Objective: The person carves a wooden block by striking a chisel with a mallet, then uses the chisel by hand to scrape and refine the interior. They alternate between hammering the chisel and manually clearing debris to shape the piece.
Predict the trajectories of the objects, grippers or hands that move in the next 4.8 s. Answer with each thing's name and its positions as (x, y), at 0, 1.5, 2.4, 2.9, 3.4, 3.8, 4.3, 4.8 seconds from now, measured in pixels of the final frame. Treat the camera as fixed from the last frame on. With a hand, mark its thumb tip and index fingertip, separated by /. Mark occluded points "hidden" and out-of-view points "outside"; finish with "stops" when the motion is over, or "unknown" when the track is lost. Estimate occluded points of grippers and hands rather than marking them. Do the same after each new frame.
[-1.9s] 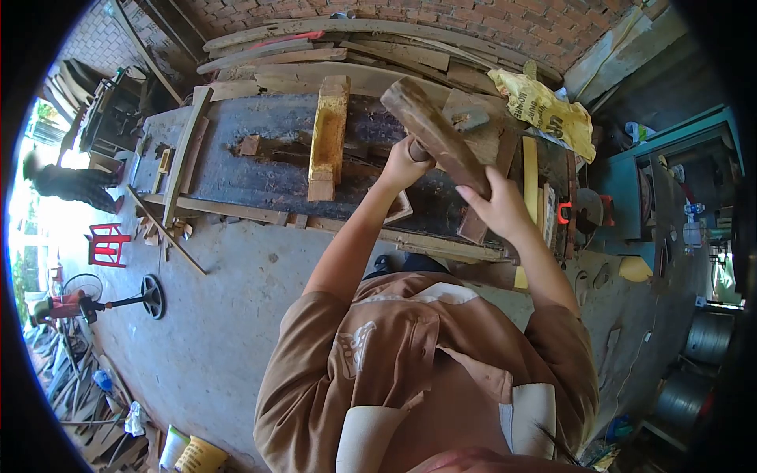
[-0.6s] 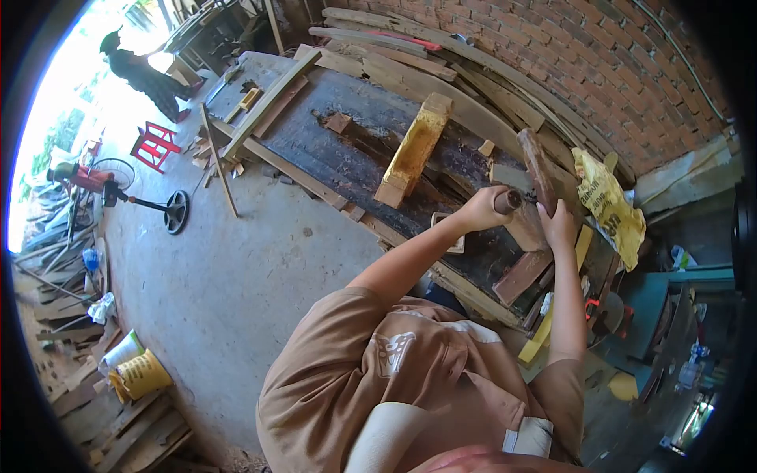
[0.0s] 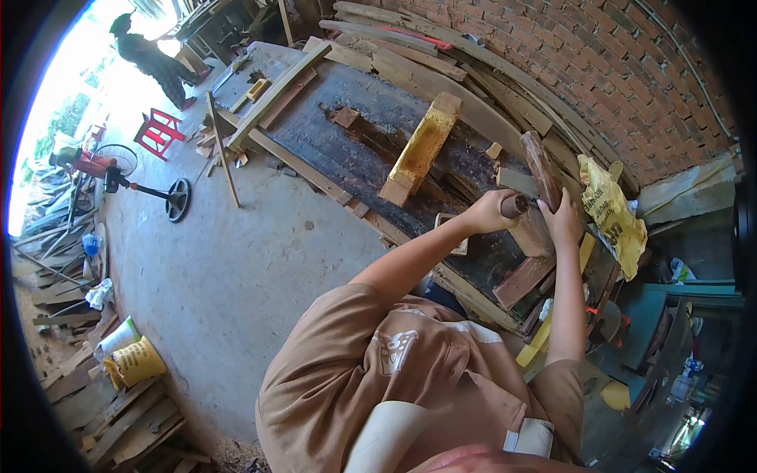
wooden-handled chisel: (506, 209) (502, 211) (507, 216) (503, 215) (492, 213) (479, 206) (505, 212) (505, 206)
left hand: (519, 221)/(518, 205) (455, 260)/(462, 211) (452, 257)/(462, 213) unknown
right hand: (541, 203)/(565, 190) (525, 192)/(524, 186) (534, 195)/(535, 194) (522, 203)/(524, 198) (502, 196)/(505, 192) (481, 193)/(484, 188) (517, 198)/(529, 170) (541, 212)/(559, 214)

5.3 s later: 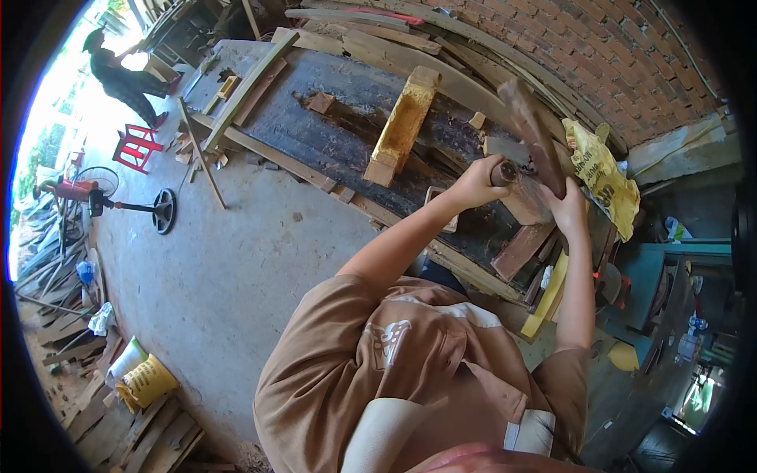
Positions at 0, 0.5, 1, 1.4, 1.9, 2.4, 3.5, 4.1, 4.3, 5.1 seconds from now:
long dark wooden mallet club: (537, 142) (558, 157) (593, 173) (572, 166) (578, 177) (566, 159) (549, 167) stops
wooden-handled chisel: (497, 176) (504, 182) (504, 181) (502, 180) (502, 181) (497, 177) (498, 189) (504, 205) (495, 217) (501, 223)
left hand: (512, 189)/(507, 170) (517, 197)/(515, 178) (513, 197)/(518, 178) (511, 195)/(514, 171) (514, 198)/(512, 179) (512, 193)/(511, 177) (490, 219)/(497, 178) (435, 236)/(448, 187) (434, 236)/(447, 187) (442, 233)/(444, 184)
right hand: (543, 186)/(557, 181) (557, 219)/(572, 203) (564, 222)/(574, 210) (554, 222)/(571, 208) (548, 222)/(557, 206) (558, 194)/(572, 192) (505, 170)/(510, 160) (521, 198)/(522, 190) (510, 216)/(510, 209) (499, 219)/(502, 215)

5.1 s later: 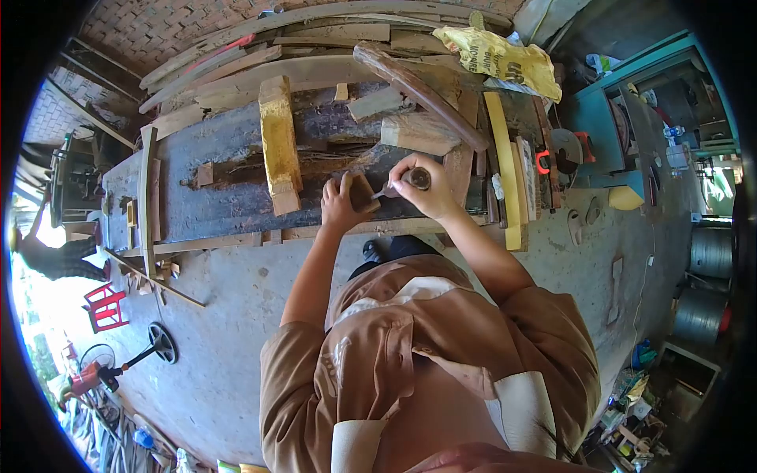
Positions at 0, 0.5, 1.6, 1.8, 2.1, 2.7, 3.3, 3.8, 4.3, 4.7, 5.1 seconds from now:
long dark wooden mallet club: (425, 95) (425, 95) (425, 95) (425, 95) (425, 95) (425, 95) (416, 85) (419, 68) (468, 78) (443, 86) (421, 93)
wooden-handled chisel: (400, 184) (393, 170) (351, 177) (356, 162) (358, 158) (345, 161) (347, 164) (360, 155) (367, 152) (365, 164) (340, 157)
brown hollowed wooden block: (362, 194) hidden (352, 206) (358, 205) stops
right hand: (394, 183)/(395, 176) (393, 159)/(400, 158) (330, 185)/(339, 172) (334, 164)/(343, 157) (335, 159)/(344, 152) (324, 173)/(333, 148) (425, 107)/(452, 89) (441, 131)/(454, 113) (461, 167)/(464, 145) (460, 181)/(463, 152) (453, 179)/(453, 151)

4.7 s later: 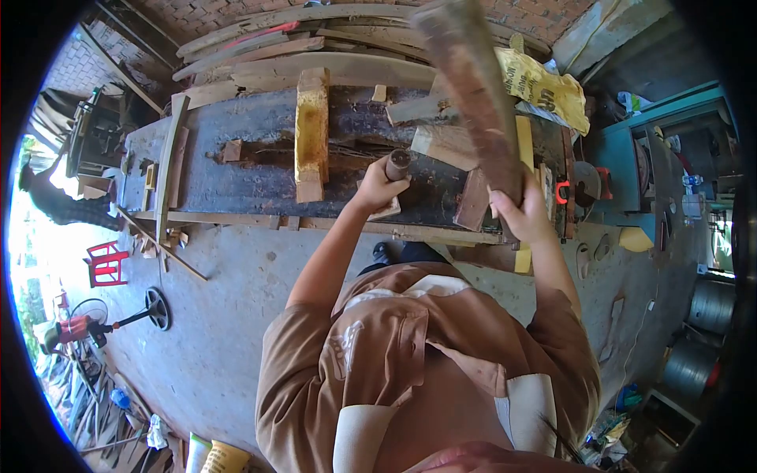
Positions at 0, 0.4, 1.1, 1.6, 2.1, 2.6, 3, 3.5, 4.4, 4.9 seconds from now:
long dark wooden mallet club: (485, 106) (463, 109) (467, 109) (497, 99) (528, 107) (516, 115) (456, 88) (446, 93) (452, 98) (452, 98)
wooden-handled chisel: (396, 167) (375, 156) (373, 162) (396, 152) (405, 154) (414, 158) (410, 153) (410, 148) (421, 157) (424, 170)
left hand: (407, 181)/(406, 170) (397, 168)/(396, 163) (398, 167)/(391, 167) (412, 166)/(407, 159) (419, 167)/(411, 164) (427, 169)/(417, 165) (425, 168)/(416, 159) (424, 162)/(416, 157) (391, 222)/(379, 168) (382, 223)/(378, 169)
right hand: (486, 198)/(493, 171) (481, 195)/(484, 169) (478, 194)/(479, 163) (490, 181)/(497, 152) (500, 184)/(503, 157) (508, 166)/(513, 153) (469, 121)/(485, 112) (458, 120)/(476, 103) (435, 141)/(437, 129) (443, 161)/(440, 148)

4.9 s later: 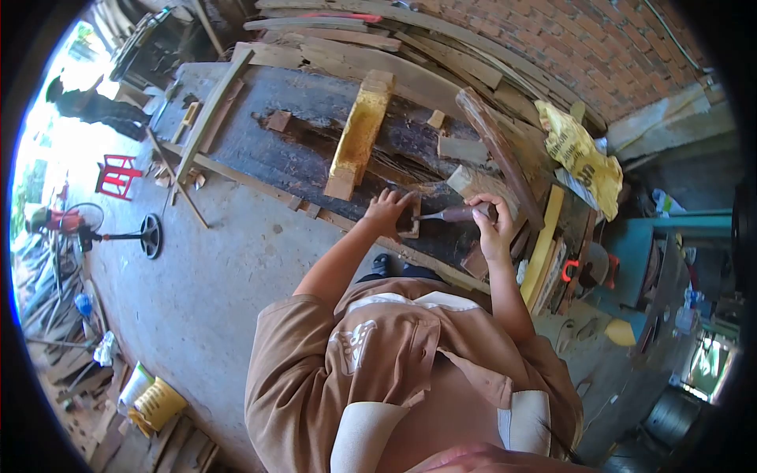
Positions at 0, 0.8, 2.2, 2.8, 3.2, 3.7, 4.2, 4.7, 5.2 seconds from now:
wooden-handled chisel: (455, 214) (460, 197) (391, 182) (367, 169) (356, 167) (378, 183) (455, 225) (432, 196) (416, 192)
brown hollowed wooden block: (407, 215) (353, 225) (270, 158) stops
small yellow hollowed wooden block: (192, 114) (192, 114) (192, 114) (192, 114) (193, 110) (232, 79) (384, 201) stops
left hand: (397, 243)/(411, 191) (364, 243)/(332, 208) (252, 175)/(234, 172) (191, 133)/(183, 128) (193, 119)/(191, 121) (228, 96)/(231, 80) (372, 208)/(376, 204) (374, 216)/(380, 182) (381, 226)/(374, 196)
right hand: (476, 212)/(478, 200) (487, 176)/(489, 180) (390, 178)/(394, 179) (368, 161)/(369, 163) (359, 160)/(359, 163) (378, 173)/(378, 178) (491, 228)/(481, 232) (462, 191)/(456, 200) (428, 177)/(423, 185)

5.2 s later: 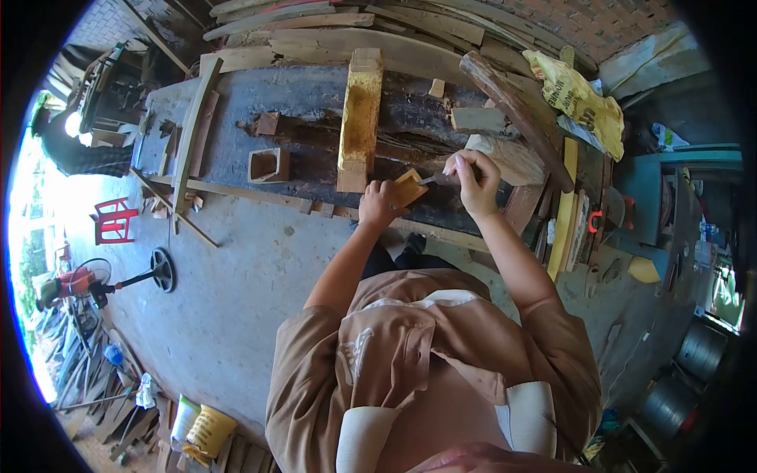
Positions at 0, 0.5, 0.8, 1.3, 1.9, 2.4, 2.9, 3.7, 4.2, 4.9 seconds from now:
wooden-handled chisel: (447, 176) (447, 177) (451, 180) (446, 183) (435, 181) (439, 188) (437, 182) (433, 163) (436, 157) (451, 160)
small yellow hollowed wooden block: (407, 188) (407, 190) (408, 192) (413, 197) (416, 196) (418, 196) (418, 197) (427, 208) stops
left hand: (405, 212)/(391, 183) (409, 212)/(389, 188) (416, 214)/(388, 194) (422, 220)/(401, 176) (423, 217)/(405, 172) (426, 214)/(403, 175) (427, 215)/(402, 175) (440, 187)/(437, 141) (454, 167)/(448, 162) (470, 173)/(460, 162)
right hand: (457, 158)/(453, 167) (455, 155)/(456, 161) (461, 152)/(466, 157) (441, 164)/(452, 166) (440, 164)/(441, 160) (448, 169)/(441, 165) (439, 167)/(433, 163) (441, 163)/(439, 129) (487, 145)/(505, 104) (524, 150)/(541, 145)

